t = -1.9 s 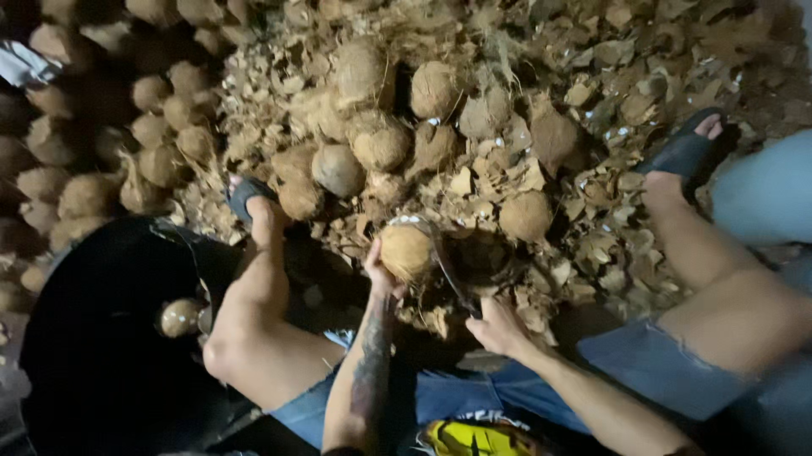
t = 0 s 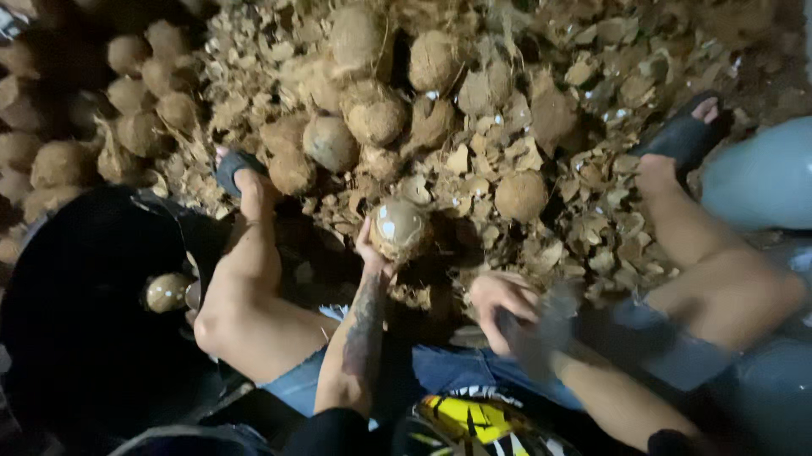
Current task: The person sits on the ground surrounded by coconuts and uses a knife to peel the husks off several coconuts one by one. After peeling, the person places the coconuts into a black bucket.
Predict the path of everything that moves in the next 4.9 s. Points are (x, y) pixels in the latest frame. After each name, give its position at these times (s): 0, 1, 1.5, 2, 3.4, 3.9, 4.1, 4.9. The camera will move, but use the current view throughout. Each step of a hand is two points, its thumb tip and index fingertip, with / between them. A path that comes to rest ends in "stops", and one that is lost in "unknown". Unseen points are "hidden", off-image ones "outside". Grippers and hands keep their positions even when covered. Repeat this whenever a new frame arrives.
curved knife: (533, 332) (463, 243) (457, 251) (440, 261) (528, 330) (507, 244) (445, 261) (450, 256)
left hand: (365, 220)/(390, 210) (352, 208)/(374, 196) (356, 219)/(372, 205) (373, 217)/(387, 208) (374, 215)/(399, 213) (373, 215)/(396, 211) (364, 218)/(388, 211) (382, 211)/(401, 207)
right hand: (466, 309)/(472, 310) (466, 291)/(465, 295) (467, 294)/(472, 279) (449, 303)/(453, 299) (473, 314)/(475, 310) (477, 303)/(482, 313) (462, 308)/(481, 320) (464, 286)/(470, 295)

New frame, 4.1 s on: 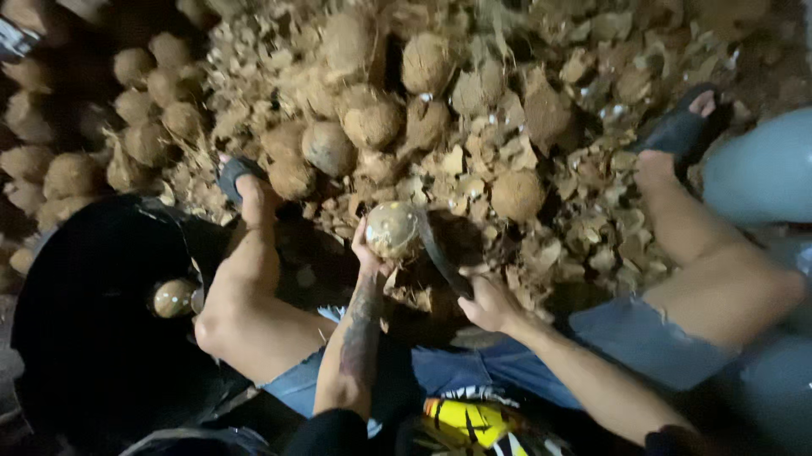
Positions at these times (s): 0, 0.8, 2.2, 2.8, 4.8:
curved knife: (441, 257) (445, 252) (462, 246) (625, 285) (552, 317)
left hand: (362, 217)/(386, 210) (379, 210)/(398, 205) (377, 217)/(397, 208) (382, 208)/(396, 200) (367, 213)/(388, 208)
right hand: (459, 303)/(478, 314) (460, 281)/(466, 290) (474, 305)/(486, 326) (504, 308)/(508, 318) (463, 292)/(476, 299)

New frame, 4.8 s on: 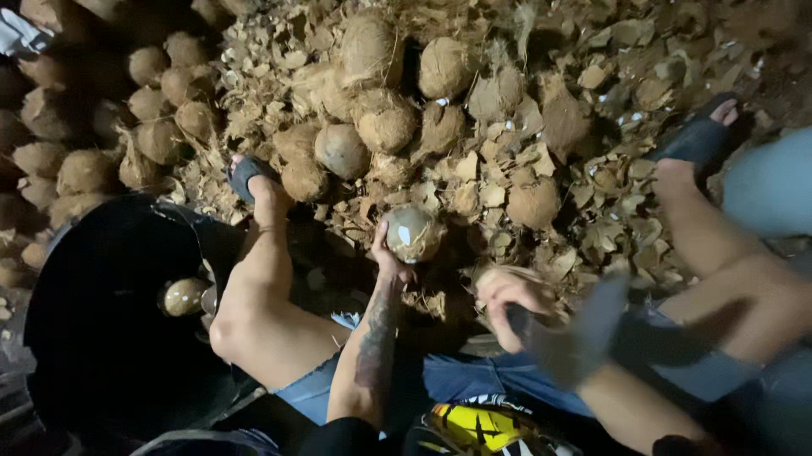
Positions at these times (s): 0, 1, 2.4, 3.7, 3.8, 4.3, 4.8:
curved knife: (571, 336) (493, 235) (522, 197) (576, 217) (559, 214) (498, 260) (496, 272)
peeled coconut with white patches: (411, 234) (407, 233) hidden (459, 265) (441, 254) (423, 244) (422, 238)
left hand: (382, 220)/(403, 215) (376, 219)/(397, 213) (492, 292)/(473, 252) (451, 244)/(460, 251) (423, 224)/(444, 232) (395, 213)/(411, 223) (393, 221)/(414, 221)
right hand: (480, 306)/(492, 314) (487, 298)/(493, 311) (494, 280)/(497, 297) (546, 289)/(556, 293) (536, 289)/(542, 299) (511, 302)/(518, 309) (490, 333)/(510, 328)

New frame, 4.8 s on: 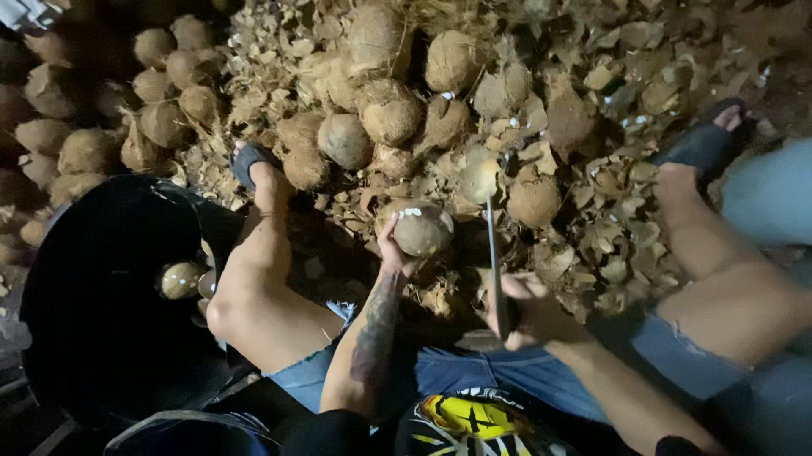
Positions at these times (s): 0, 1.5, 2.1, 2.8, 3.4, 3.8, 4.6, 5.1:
curved knife: (495, 266) (479, 251) (464, 235) (446, 263) (470, 255) (449, 281) (459, 265) (450, 296)
peeled coconut with white patches: (422, 231) (414, 233) (403, 221) (404, 231) (423, 237) (418, 229) (410, 224) (409, 220)
left hand: (394, 212)/(415, 214) (382, 217)/(403, 210) (377, 218)/(401, 215) (378, 216)/(400, 209) (399, 215)/(412, 210) (402, 213)/(417, 209) (380, 215)/(402, 208) (378, 214)/(404, 210)
right hand: (486, 326)/(506, 322) (488, 295)/(494, 301) (482, 306)/(490, 301) (472, 308)/(475, 294) (480, 299)/(489, 301) (487, 329)/(474, 300) (475, 306)/(486, 306) (480, 325)/(477, 295)

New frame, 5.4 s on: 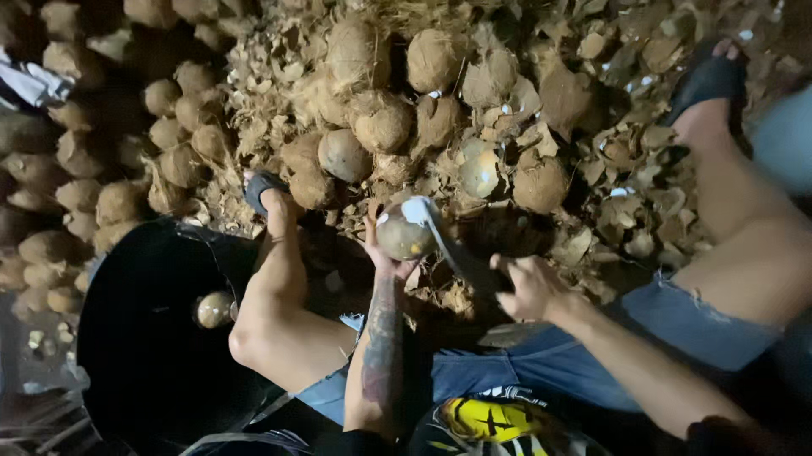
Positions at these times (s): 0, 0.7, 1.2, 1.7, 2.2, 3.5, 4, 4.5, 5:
curved knife: (459, 257) (454, 261) (468, 253) (453, 286) (448, 272) (476, 249) (511, 167) (501, 121) (506, 140)
peeled coconut with white patches: (407, 231) (406, 236) (407, 239) (424, 245) (422, 238) (419, 240) (420, 230) stops
left hand: (363, 220)/(404, 217) (378, 227)/(403, 223) (374, 230)/(401, 226) (395, 228)/(417, 223) (393, 227)/(410, 218) (388, 222)/(414, 217) (393, 218)/(410, 214) stops
right hand: (491, 300)/(490, 279) (487, 304)/(481, 279) (494, 300)/(498, 289) (499, 314)/(490, 289) (497, 313)/(491, 291) (501, 291)/(504, 277) (506, 222)/(521, 217) (500, 167)/(520, 143) (429, 253)/(441, 210)

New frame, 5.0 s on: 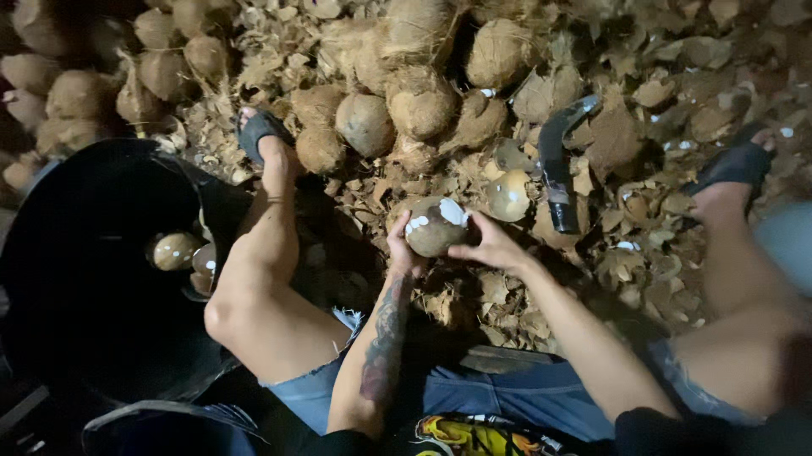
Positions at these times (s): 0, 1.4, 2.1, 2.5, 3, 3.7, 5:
curved knife: (554, 158) (554, 158) (554, 158) (554, 158) (554, 158) (561, 151) (526, 208)
peeled coconut with white patches: (435, 227) (113, 223) (167, 223) (178, 223) (157, 233) (180, 230) (180, 230)
left hand: (411, 202)/(425, 203) (123, 348)/(43, 375) (132, 348)/(53, 378) (134, 350)/(53, 380) (124, 350)/(40, 376) (342, 137)/(305, 108) (393, 163)/(413, 165)
right hand: (443, 258)/(462, 212) (144, 259)/(96, 188) (195, 248)/(152, 205) (210, 248)/(159, 210) (183, 265)/(147, 225) (551, 192)/(582, 159) (497, 236)/(505, 228)

